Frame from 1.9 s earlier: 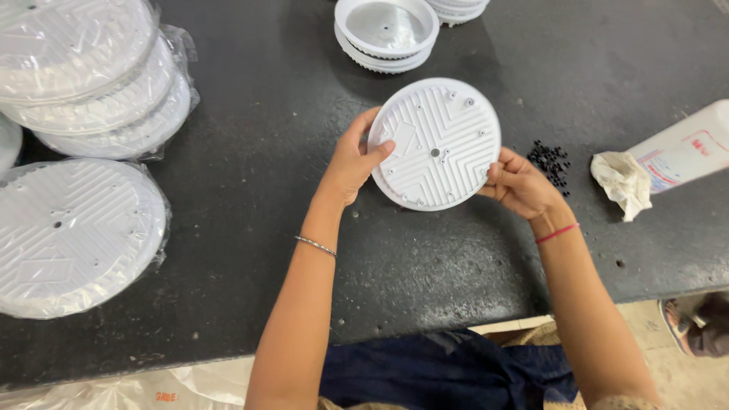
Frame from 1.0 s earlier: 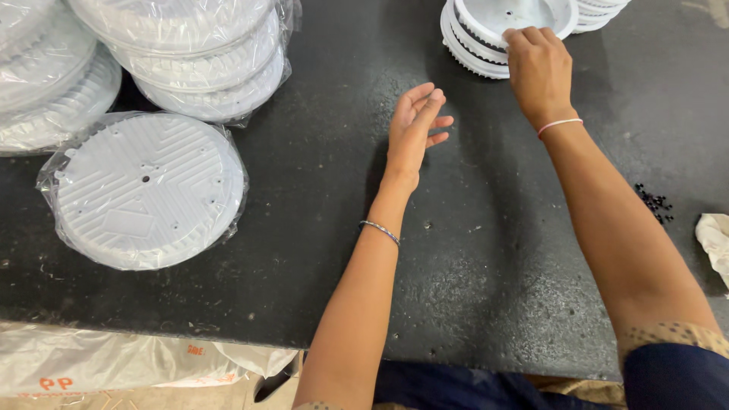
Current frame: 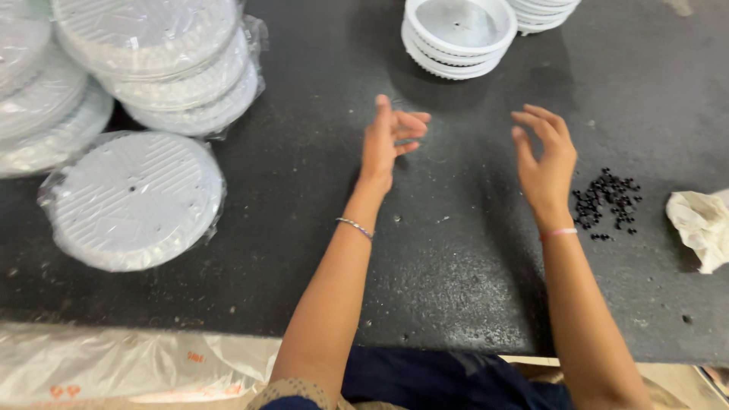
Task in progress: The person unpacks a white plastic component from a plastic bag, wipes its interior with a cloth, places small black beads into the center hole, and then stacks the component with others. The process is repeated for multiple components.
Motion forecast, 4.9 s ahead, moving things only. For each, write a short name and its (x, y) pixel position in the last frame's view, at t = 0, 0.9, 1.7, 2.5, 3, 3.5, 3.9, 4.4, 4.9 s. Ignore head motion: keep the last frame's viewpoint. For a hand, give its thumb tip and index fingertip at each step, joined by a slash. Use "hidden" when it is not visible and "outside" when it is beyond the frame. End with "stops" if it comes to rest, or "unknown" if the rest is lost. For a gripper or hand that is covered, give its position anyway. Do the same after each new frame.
white round ribbed plastic dish: (134, 196) (134, 196) (377, 184) (487, 157) (571, 161) (598, 167) (597, 162) (549, 161) (465, 165)
white round ribbed plastic dish: hidden hidden hidden (461, 174) (543, 160) (565, 169) (565, 163) (508, 154) (450, 152)
clear plastic bag: (132, 199) (132, 199) (377, 183) (485, 161) (567, 158) (588, 161) (586, 160) (545, 146) (472, 154)
left hand: (382, 99)/(417, 125) (99, 152)/(35, 154) (354, 170)/(326, 154) (501, 155)/(482, 112) (596, 156)/(611, 111) (657, 145)/(657, 134) (635, 144)/(635, 133) (543, 90)/(549, 89) (487, 97)/(495, 95)
right hand: (519, 130)/(518, 116) (566, 158)/(560, 151) (537, 169)/(532, 161) (544, 157)/(524, 147) (619, 180)/(646, 121) (655, 165)/(661, 158) (663, 161)/(669, 155) (647, 152)/(642, 150) (568, 161)/(568, 157)

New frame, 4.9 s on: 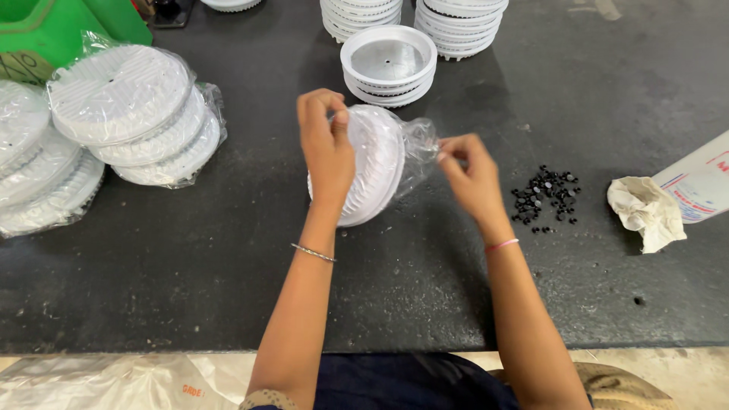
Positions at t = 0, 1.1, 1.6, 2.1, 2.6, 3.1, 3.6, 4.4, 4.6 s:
white round ribbed plastic dish: (376, 173) (372, 193) (372, 193) (372, 193) (372, 193) (374, 191) (378, 198) (418, 175) (430, 170)
white round ribbed plastic dish: (360, 164) (369, 180) (369, 180) (369, 180) (369, 180) (371, 181) (377, 185) (417, 161) (429, 156)
clear plastic bag: (376, 163) (387, 179) (376, 179) (385, 181) (385, 177) (392, 179) (396, 185) (331, 178) (346, 187)
left hand: (339, 112)/(339, 110) (313, 127)/(309, 127) (297, 141)/(298, 141) (298, 140)/(299, 142) (299, 142)/(301, 143) (318, 147)/(320, 146) (322, 142)/(332, 145) (263, 140)/(274, 145) (334, 153)/(312, 135)
right hand: (445, 156)/(447, 153) (436, 180)/(429, 161) (426, 160)/(424, 171) (447, 169)/(430, 165) (421, 179)/(448, 121) (424, 171)/(422, 169) (426, 162)/(425, 171) (472, 144)/(467, 151) (484, 143)/(477, 152)

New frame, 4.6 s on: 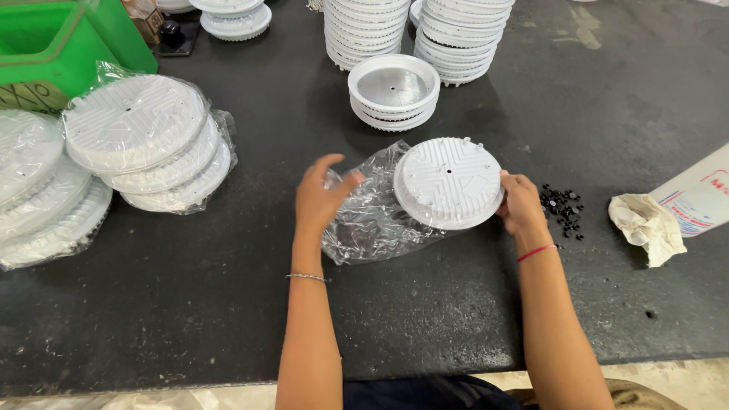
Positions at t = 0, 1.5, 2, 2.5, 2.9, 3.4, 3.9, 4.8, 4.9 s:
white round ribbed plastic dish: (450, 192) (443, 200) (429, 198) (423, 196) (429, 197) (440, 200) (440, 200) (450, 190) (448, 193)
white round ribbed plastic dish: (449, 179) (444, 187) (431, 187) (426, 185) (432, 186) (442, 188) (442, 188) (402, 201) (400, 201)
left hand: (360, 179)/(335, 160) (167, 404)/(139, 403) (280, 334)/(272, 329) (283, 337)/(274, 328) (280, 350)/(268, 336) outside (410, 227)/(413, 208) (365, 177)/(352, 173) (365, 180)/(350, 174)
right hand: (502, 166)/(495, 174) (494, 173)/(494, 183) (481, 175)/(480, 183) (475, 176)/(474, 184) (483, 177)/(479, 178) (501, 176)/(498, 175) (510, 176)/(506, 175) (478, 168)/(469, 162) (495, 162)/(486, 160)

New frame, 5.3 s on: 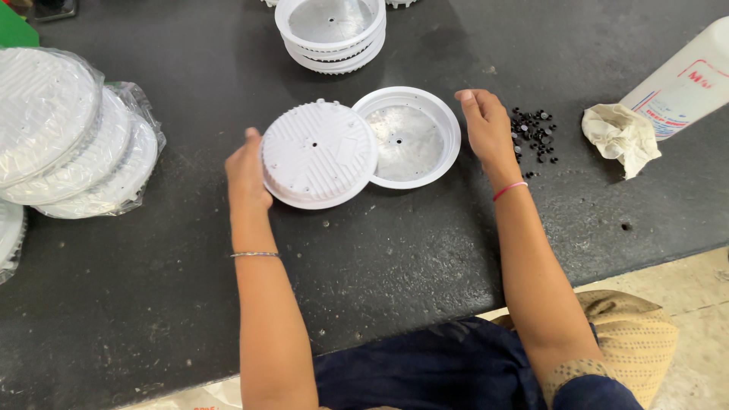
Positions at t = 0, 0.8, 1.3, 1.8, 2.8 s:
white round ribbed plastic dish: (404, 138) (399, 138) (399, 137) (402, 134) (381, 193)
white round ribbed plastic dish: (317, 151) (252, 146) (253, 119) (263, 136) (240, 138)
left hand: (253, 131)/(268, 137) (185, 153)/(195, 133) (262, 119)/(264, 101) (330, 147)/(328, 127) (332, 152)/(324, 155)
right hand: (466, 94)/(460, 96) (444, 123)/(452, 118) (443, 123)/(454, 119) (449, 117)/(457, 111) (537, 155)/(533, 147)

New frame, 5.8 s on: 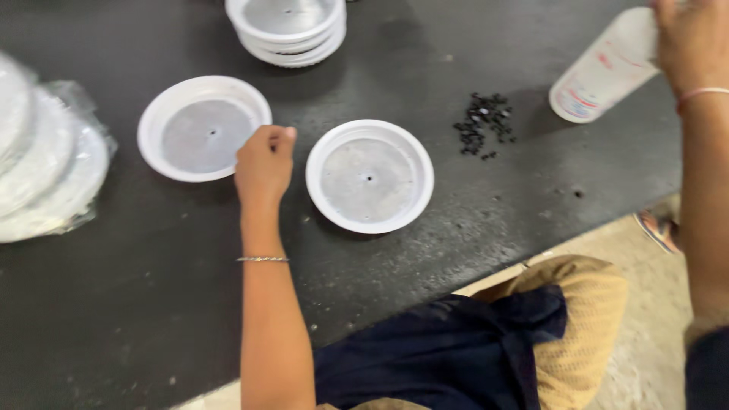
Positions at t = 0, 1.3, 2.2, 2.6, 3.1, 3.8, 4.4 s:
white round ribbed plastic dish: (369, 177) (346, 165) (346, 166) (350, 170) (360, 164) stops
crumpled off-white cloth: hidden (348, 118) (382, 141) (360, 230) (377, 114) (290, 179) (401, 211)
white plastic bottle with red label: (606, 66) (584, 72) stops
left hand: (289, 130)/(283, 137) (302, 134)/(298, 126) (302, 134)/(299, 126) (304, 140)/(300, 131) (263, 118)/(282, 132) (242, 114)/(280, 130) (247, 116)/(280, 130)
right hand: outside/(667, 3) (374, 115)/(356, 119) (407, 143)/(389, 141) (383, 241)/(365, 227) (377, 109)/(376, 92) (315, 175)/(293, 178) (439, 205)/(405, 198)

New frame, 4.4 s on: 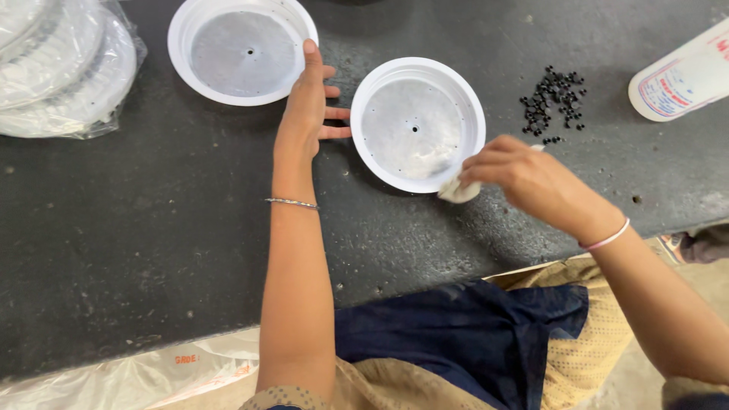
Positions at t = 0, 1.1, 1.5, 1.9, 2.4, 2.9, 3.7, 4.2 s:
white round ribbed plastic dish: (417, 126) (415, 122) (419, 125) (419, 125) (419, 125) (493, 45) (530, 13) (530, 13)
white round ribbed plastic dish: (244, 46) (244, 46) (244, 46) (244, 46) (244, 46) (253, 44) (374, 126) (376, 125)
crumpled off-white cloth: (459, 189) (396, 55) (377, 179) (491, 182) (360, 229) (429, 110) (462, 62) (368, 61)
left hand: (306, 46)/(330, 70) (318, 43)/(327, 70) (312, 44)/(326, 72) (294, 35)/(315, 63) (186, 68)/(158, 54) (178, 62)/(167, 51) (342, 78)/(336, 53) (343, 74)/(341, 61)
right hand: (502, 190)/(465, 175) (415, 67)/(402, 56) (419, 170)/(389, 180) (540, 188)/(498, 177) (370, 225)/(353, 214) (437, 105)/(431, 84) (473, 61)/(465, 44) (399, 54)/(375, 58)

